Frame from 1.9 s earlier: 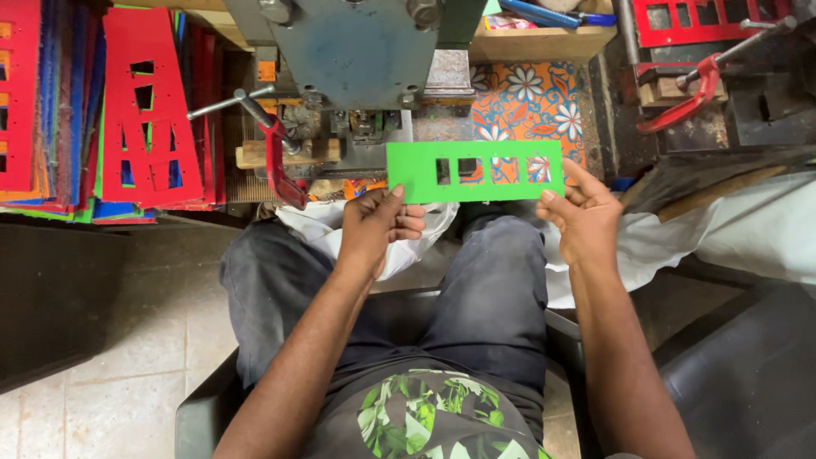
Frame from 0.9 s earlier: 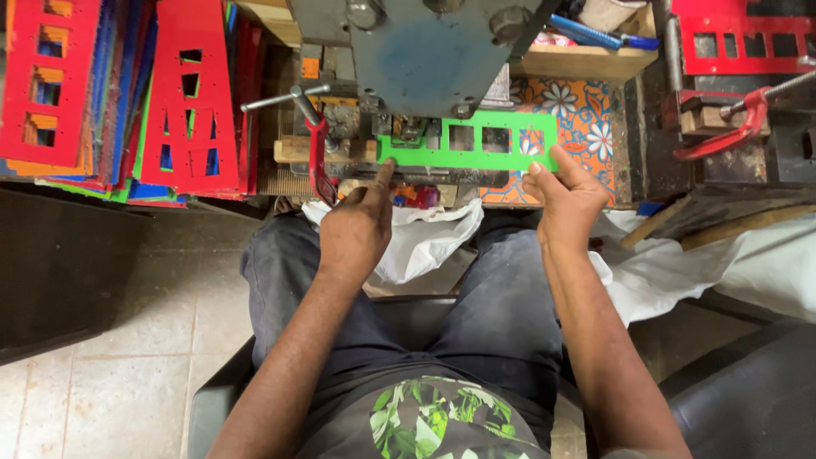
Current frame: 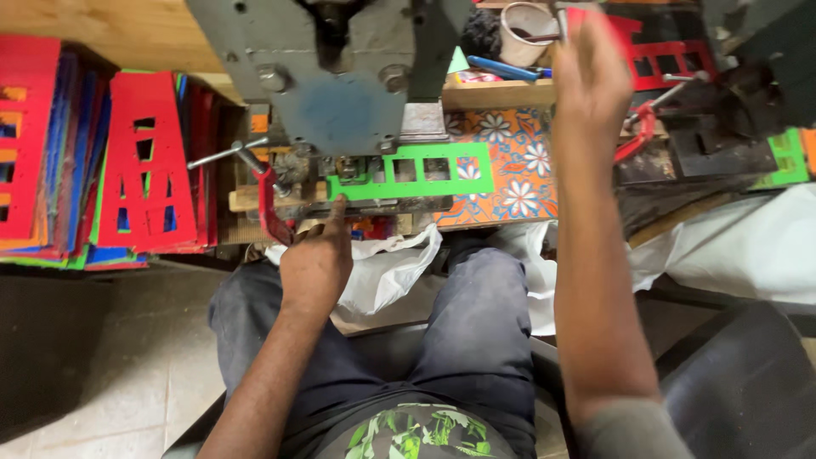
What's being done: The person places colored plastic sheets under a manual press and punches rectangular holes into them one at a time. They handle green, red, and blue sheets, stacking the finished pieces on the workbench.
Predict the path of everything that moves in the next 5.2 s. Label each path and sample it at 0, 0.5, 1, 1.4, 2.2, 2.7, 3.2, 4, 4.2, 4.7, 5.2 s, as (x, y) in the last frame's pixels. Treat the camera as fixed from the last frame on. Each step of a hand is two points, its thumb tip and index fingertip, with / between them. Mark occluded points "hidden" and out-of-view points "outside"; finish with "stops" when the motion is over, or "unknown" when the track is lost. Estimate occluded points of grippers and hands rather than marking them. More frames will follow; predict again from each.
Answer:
green plastic sheet with rectangular holes: (413, 171) (413, 170) (413, 171) (413, 172) (412, 172) (413, 171) (412, 173) (443, 175) (512, 209) (545, 182) (546, 168)
left hand: (343, 230)/(339, 198) (347, 233)/(338, 201) (349, 234)/(341, 197) (349, 235)/(343, 194) (350, 234)/(343, 194) (349, 231)/(339, 198) (347, 230)/(338, 197) (368, 239)/(358, 205) (374, 283)/(372, 257) (348, 304)/(349, 282) (215, 299)/(205, 281)

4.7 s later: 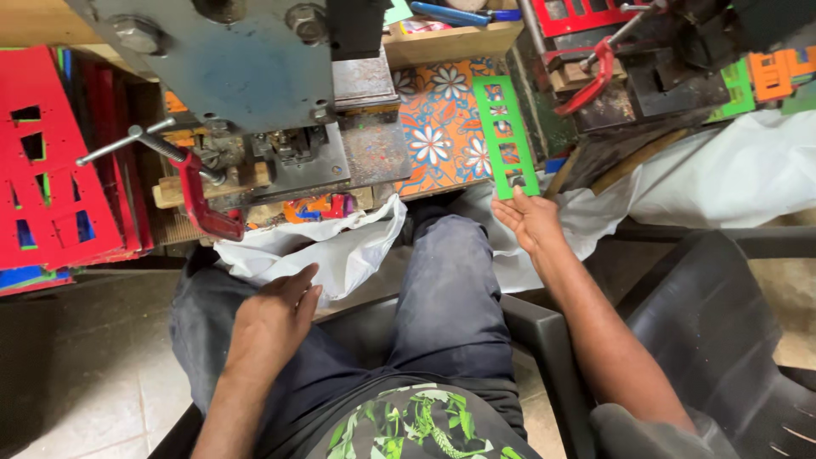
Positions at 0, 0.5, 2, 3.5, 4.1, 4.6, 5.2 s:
green plastic sheet with rectangular holes: (506, 136) (499, 118) stops
red plastic sheet with rectangular holes: (43, 156) (43, 156) (378, 290) (451, 238) (234, 395) (222, 393) (226, 376)
stack of colored plastic sheets: hidden hidden (33, 165) (33, 165) (33, 165) (85, 136) (110, 122)
red plastic sheet with rectangular holes: hidden hidden (31, 159) (31, 159) (31, 159) (83, 133) (110, 118)
left hand: (316, 290)/(313, 267) (160, 308)/(145, 290) (293, 328)/(310, 307) (371, 282)/(349, 248) (164, 424)/(177, 416) (175, 409)/(188, 401) (171, 403)/(182, 392)
right hand: (516, 183)/(506, 187) (511, 197)/(510, 195) (460, 274)/(446, 260) (525, 242)/(522, 225) (131, 254)/(148, 212) (96, 167)/(132, 147) (142, 140)/(155, 135)

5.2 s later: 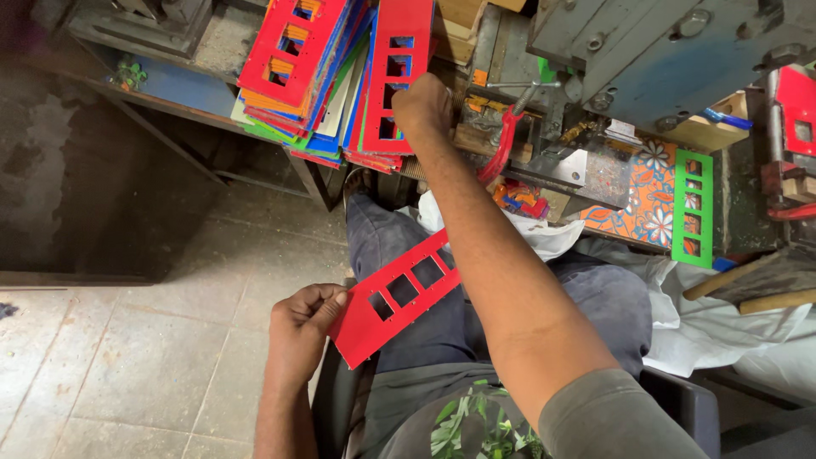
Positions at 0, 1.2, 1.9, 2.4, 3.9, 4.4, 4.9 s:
red plastic sheet with rectangular holes: (402, 293) (321, 295) (317, 302) (373, 310) (612, 180) stops
stack of colored plastic sheets: (398, 74) (674, 251) (604, 192) (634, 205) stops
red plastic sheet with rectangular holes: (399, 71) (681, 254) (603, 191) (637, 198) stops
left hand: (341, 295)/(346, 292) (263, 287)/(268, 290) (256, 299)/(261, 301) (303, 305)/(308, 299) (538, 212)/(553, 166) (542, 214)/(549, 167) (531, 212)/(541, 163)
right hand: (405, 95)/(411, 97) (659, 275)/(661, 258) (595, 204)/(623, 202) (471, 306)/(481, 240) (652, 215)/(679, 186) (651, 219)/(666, 199) (647, 216)/(664, 197)

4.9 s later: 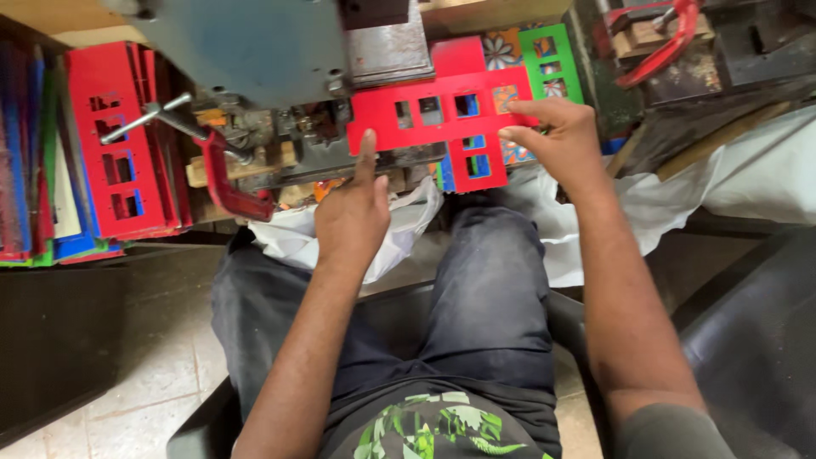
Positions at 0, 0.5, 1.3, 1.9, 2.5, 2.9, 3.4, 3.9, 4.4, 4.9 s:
red plastic sheet with rectangular holes: (442, 111) (474, 80) (398, 122) (379, 127) (381, 122) (364, 121) (354, 126) (351, 132) (362, 142) (563, 98)
left hand: (385, 183)/(361, 130) (377, 188)/(355, 137) (359, 193)/(340, 146) (347, 201)/(332, 153) (347, 202)/(331, 154) (349, 201)/(332, 154) (352, 201)/(334, 154) (354, 205)/(334, 154) (357, 206)/(340, 156) (397, 253)/(399, 222)
right hand: (505, 133)/(514, 103) (499, 140)/(510, 111) (467, 137)/(478, 113) (459, 138)/(468, 113) (457, 139)/(466, 112) (457, 147)/(462, 118) (461, 142)/(459, 119) (461, 142)/(459, 118) (477, 149)/(475, 125) (556, 162)/(572, 158)

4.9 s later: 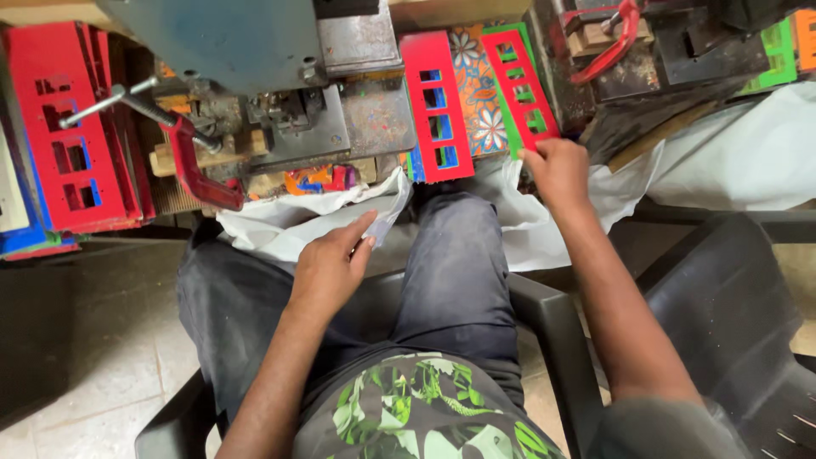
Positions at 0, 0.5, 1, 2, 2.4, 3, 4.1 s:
red plastic sheet with rectangular holes: (523, 92) (478, 93) stops
red plastic sheet with rectangular holes: (437, 106) (435, 104) (440, 163) (402, 119) (387, 113) (362, 110) (364, 109)
left hand: (369, 242)/(370, 212) (363, 246)/(361, 218) (362, 205)/(371, 192) (359, 185)/(336, 152) (335, 184)/(313, 140) (312, 188)/(287, 143) (309, 186)/(284, 145)
right hand: (519, 154)/(533, 150) (430, 178)/(471, 148) (514, 243)/(514, 212) (484, 143)/(486, 117) (467, 136)/(470, 110) (443, 129)/(447, 106) (431, 139)/(428, 107)

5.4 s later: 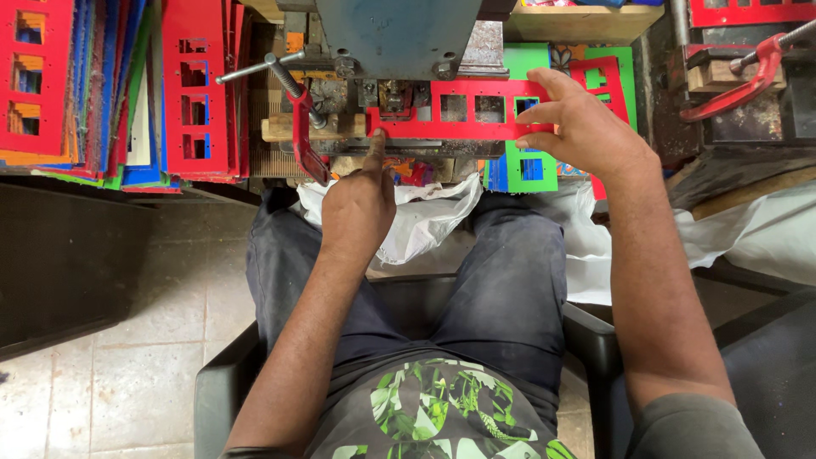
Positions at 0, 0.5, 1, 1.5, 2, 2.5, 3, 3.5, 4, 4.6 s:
green plastic sheet with rectangular holes: (615, 84) (615, 84) (615, 84) (615, 84) (615, 84) (615, 84) (615, 84) (615, 84) (615, 84) (598, 144)
red plastic sheet with rectangular holes: (462, 111) (584, 152) (597, 124) (597, 124) (597, 124) (597, 124) (591, 103) (588, 120) (574, 133) (589, 135)
black plastic chair: (771, 376) (771, 376) (771, 376) (771, 376) outside outside outside stops
left hand: (387, 174)/(374, 129) (420, 217)/(421, 189) (404, 237)/(409, 216) (402, 252)/(405, 239) (399, 257)/(402, 246) (405, 248)/(410, 238) (412, 243)/(415, 235) (412, 246)/(417, 237) (409, 249)/(412, 240) (396, 244)/(399, 233)
right hand: (523, 148)/(518, 119) (605, 225)/(612, 211) (630, 239)/(661, 232) (667, 333)/(745, 346) (688, 289)/(721, 278) (691, 257)/(719, 253) (560, 183)/(621, 130) (557, 185)/(620, 164) (547, 183)/(602, 162) (551, 165)/(575, 161)

